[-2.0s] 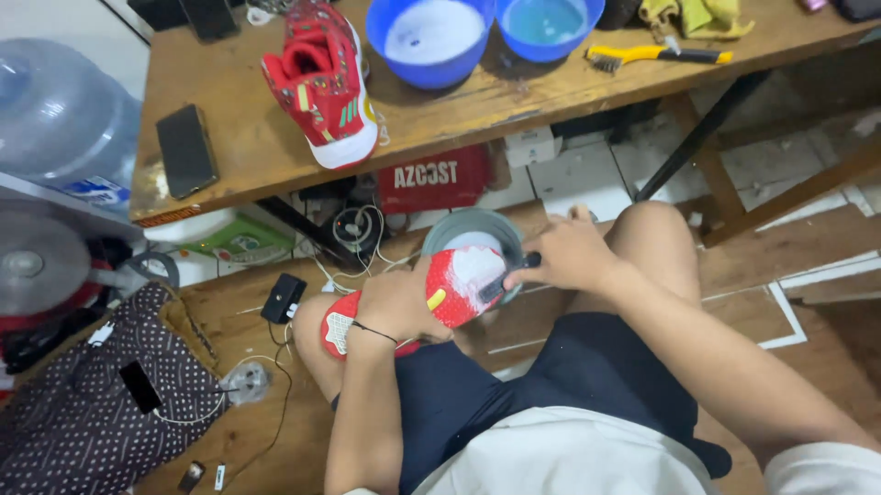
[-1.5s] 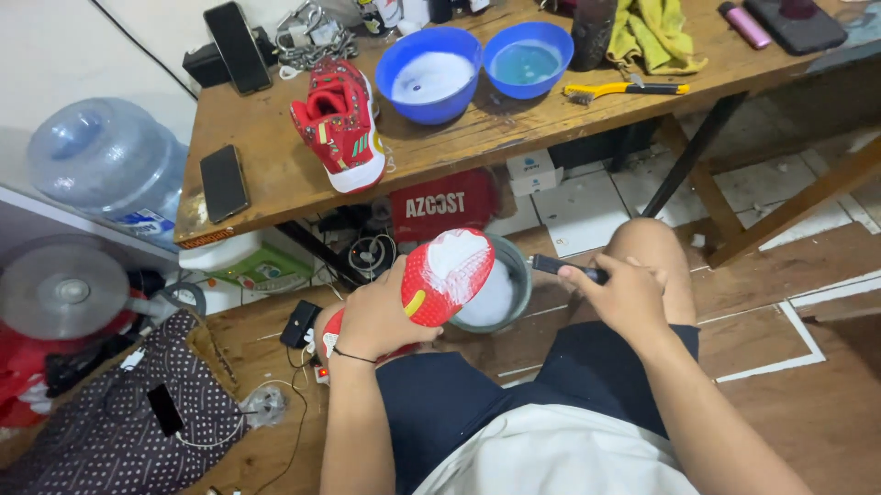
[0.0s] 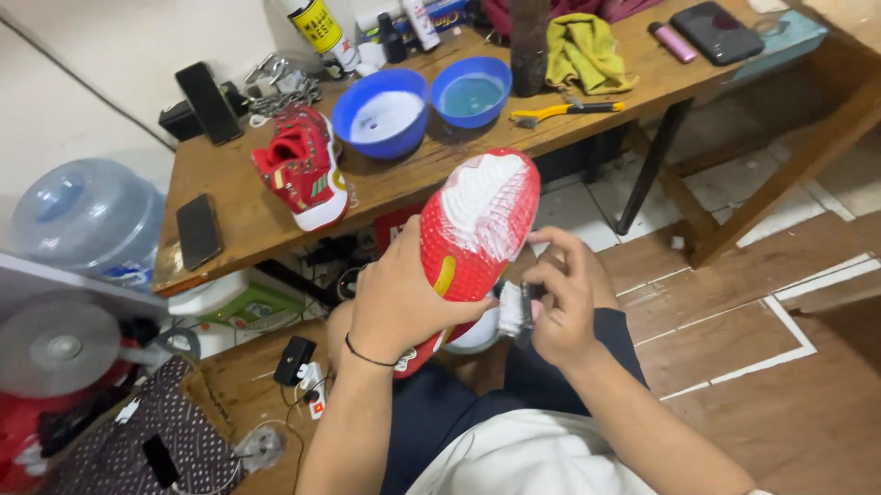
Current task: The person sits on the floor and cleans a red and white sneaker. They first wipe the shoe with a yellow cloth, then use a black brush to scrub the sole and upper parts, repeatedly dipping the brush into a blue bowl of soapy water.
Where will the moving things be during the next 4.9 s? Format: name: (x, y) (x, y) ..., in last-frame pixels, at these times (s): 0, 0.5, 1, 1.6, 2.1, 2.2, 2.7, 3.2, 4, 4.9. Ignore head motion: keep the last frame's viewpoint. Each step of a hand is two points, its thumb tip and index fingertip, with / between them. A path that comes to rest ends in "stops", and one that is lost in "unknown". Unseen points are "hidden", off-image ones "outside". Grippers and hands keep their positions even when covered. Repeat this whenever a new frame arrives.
red and white sneaker: (457, 258) (443, 252) (414, 269) (404, 289) (419, 296) (415, 289) (427, 292) stops
black brush: (523, 305) (541, 310) (529, 251) (553, 228) (566, 251) (555, 254) (519, 275) (522, 288) (528, 258) (543, 244)
left hand: (492, 297)/(437, 222) (476, 288)/(412, 223) (454, 300)/(401, 232) (445, 322)/(391, 247) (456, 302)/(417, 258) (449, 300)/(408, 253) (461, 310)/(433, 253) (458, 308)/(429, 255) stops
right hand: (531, 307)/(524, 285) (548, 310)/(538, 291) (520, 252)/(552, 255) (543, 234)/(577, 231) (554, 255)/(591, 257) (541, 258)/(580, 257) (500, 276)/(534, 273) (512, 297)/(537, 281) (512, 269)/(535, 256) (532, 250)/(558, 240)

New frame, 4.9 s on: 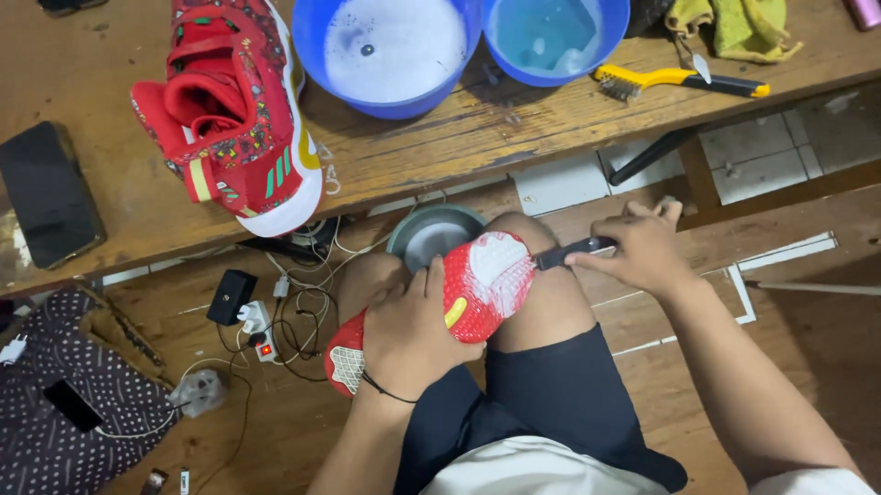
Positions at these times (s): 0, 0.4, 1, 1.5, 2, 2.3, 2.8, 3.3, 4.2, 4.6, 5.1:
red and white sneaker: (435, 309) (437, 307) (441, 311) (439, 319) (439, 318) (440, 317) (442, 317) (441, 328) (456, 297) (453, 291) (452, 291)
black brush: (581, 250) (550, 287) (556, 241) (532, 261) (515, 283) (540, 264) (533, 263) (621, 231) (431, 2) (419, 16) (420, 0)
left hand: (481, 340)/(438, 263) (480, 341)/(443, 257) (492, 349)/(442, 258) (486, 346)/(445, 271) (484, 346)/(438, 283) (488, 346)/(441, 289) (494, 346)/(444, 286) (482, 348)/(439, 305) (477, 346)/(467, 259) (479, 346)/(463, 253) (480, 340)/(465, 250)
right hand: (569, 259)/(599, 245) (537, 306)/(556, 276) (539, 255)/(555, 234) (508, 268)/(539, 256) (488, 296)/(528, 271) (509, 270)/(540, 257) (514, 276)/(538, 254) (644, 265)/(646, 226) (471, 6)/outside (464, 6)/outside outside

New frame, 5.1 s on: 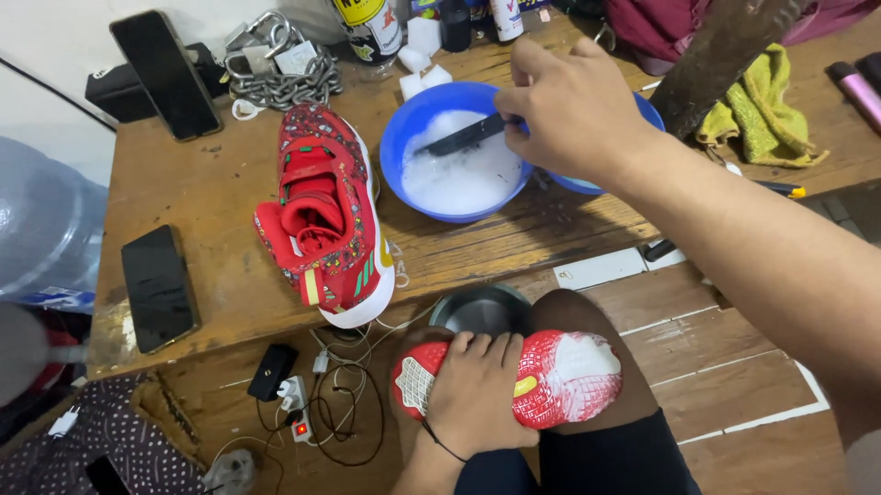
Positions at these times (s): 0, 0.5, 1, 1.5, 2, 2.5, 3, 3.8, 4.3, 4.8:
red and white sneaker: (507, 380) (511, 378) (512, 382) (511, 382) (519, 383) (515, 387) (519, 392) (493, 388) (500, 385) (500, 383)
black brush: (478, 132) (521, 98) (540, 128) (596, 77) (612, 147) (624, 139) (673, 114) (597, 365) (613, 355) (605, 338)
left hand: (538, 433)/(517, 338) (541, 436)/(522, 341) (544, 440)/(523, 344) (537, 436)/(521, 342) (546, 438)/(528, 345) (540, 435)/(528, 350) (548, 440)/(532, 369) (527, 443)/(503, 353) (537, 437)/(513, 348) (539, 438)/(512, 350)
right hand: (515, 121)/(513, 111) (566, 90)/(576, 83) (593, 133)/(600, 112) (661, 113)/(643, 82) (652, 161)/(633, 152) (661, 151)/(646, 141) (691, 136)/(692, 110) (625, 380)/(610, 371) (616, 353)/(633, 348) (599, 342)/(627, 331)

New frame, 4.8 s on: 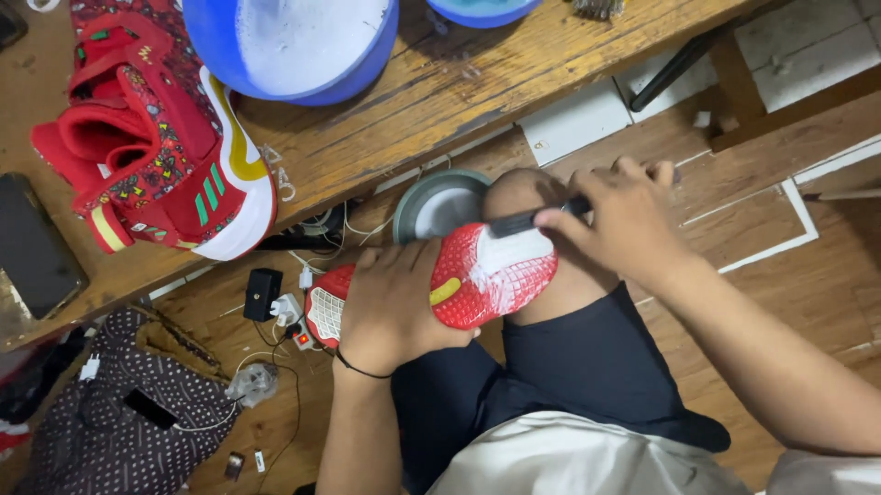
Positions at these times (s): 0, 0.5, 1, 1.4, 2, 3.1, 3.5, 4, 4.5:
black brush: (548, 216) (538, 216) (526, 223) (559, 214) (540, 255) (590, 226) (570, 241) (569, 247) (564, 276)
left hand: (476, 333)/(443, 247) (475, 328)/(446, 243) (476, 332)/(444, 247) (478, 323)/(445, 251) (476, 328)/(445, 248) (488, 325)/(446, 257) (489, 328)/(447, 258) (488, 316)/(443, 261) (493, 321)/(446, 251)
right hand: (539, 221)/(574, 204) (528, 219)/(560, 202) (500, 231)/(533, 203) (539, 218)/(580, 206) (520, 264)/(548, 226) (570, 234)/(606, 216) (547, 251)/(575, 228) (550, 266)/(566, 224) (545, 288)/(571, 256)

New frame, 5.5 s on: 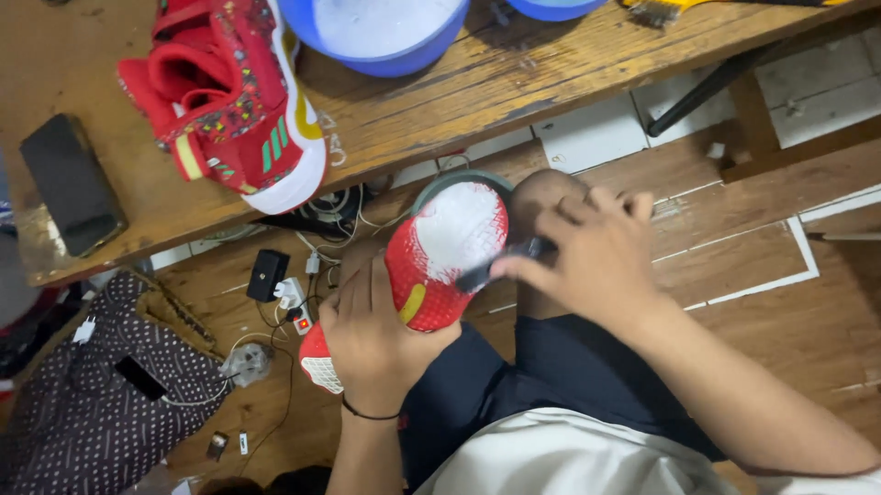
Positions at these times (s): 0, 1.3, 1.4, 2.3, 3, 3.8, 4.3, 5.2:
red and white sneaker: (409, 286) (398, 309) (399, 312) (394, 344) (415, 332) (422, 319) (415, 314) (401, 305)
black brush: (515, 260) (533, 246) (529, 268) (515, 307) (508, 279) (505, 260) (515, 274) (545, 243)
left hand: (462, 305)/(389, 257) (441, 335)/(377, 285) (437, 341)/(376, 289) (432, 402)/(362, 321) (454, 381)/(393, 304) (461, 352)/(407, 288) (458, 350)/(398, 289) (449, 342)/(369, 288)
right hand: (493, 270)/(541, 239) (513, 259)/(554, 230) (508, 290)/(554, 253) (506, 334)/(536, 269) (494, 301)/(523, 249) (484, 272)/(537, 228) (497, 288)/(541, 248) (521, 251)/(567, 221)

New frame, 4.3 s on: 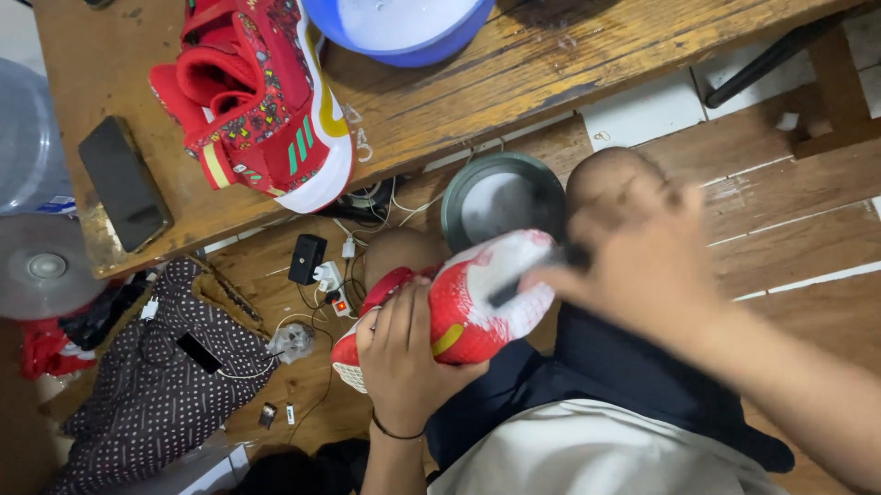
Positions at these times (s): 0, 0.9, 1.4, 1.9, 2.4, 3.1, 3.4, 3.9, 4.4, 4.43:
red and white sneaker: (443, 308) (429, 298) (409, 313) (369, 345) (367, 363) (403, 370) (412, 367) (425, 366) (428, 352) (428, 352)
black brush: (548, 267) (581, 234) (550, 255) (471, 309) (470, 324) (518, 349) (541, 337) (551, 314) (536, 297) (551, 279)
left hand: (487, 344)/(425, 283) (478, 335)/(396, 281) (451, 335)/(380, 296) (417, 365)/(331, 334) (413, 396)/(325, 361) (434, 426)/(367, 343) (443, 428)/(384, 337) (456, 425)/(394, 338) (465, 409)/(395, 327) (466, 408)/(395, 326)
right hand: (528, 282)/(577, 239) (555, 244)/(607, 210) (528, 273)/(581, 235) (458, 341)/(500, 281) (452, 353)/(502, 294) (502, 382)/(552, 306) (528, 373)/(557, 290) (537, 345)/(571, 269) (514, 314)/(555, 260) (523, 302)/(571, 262)

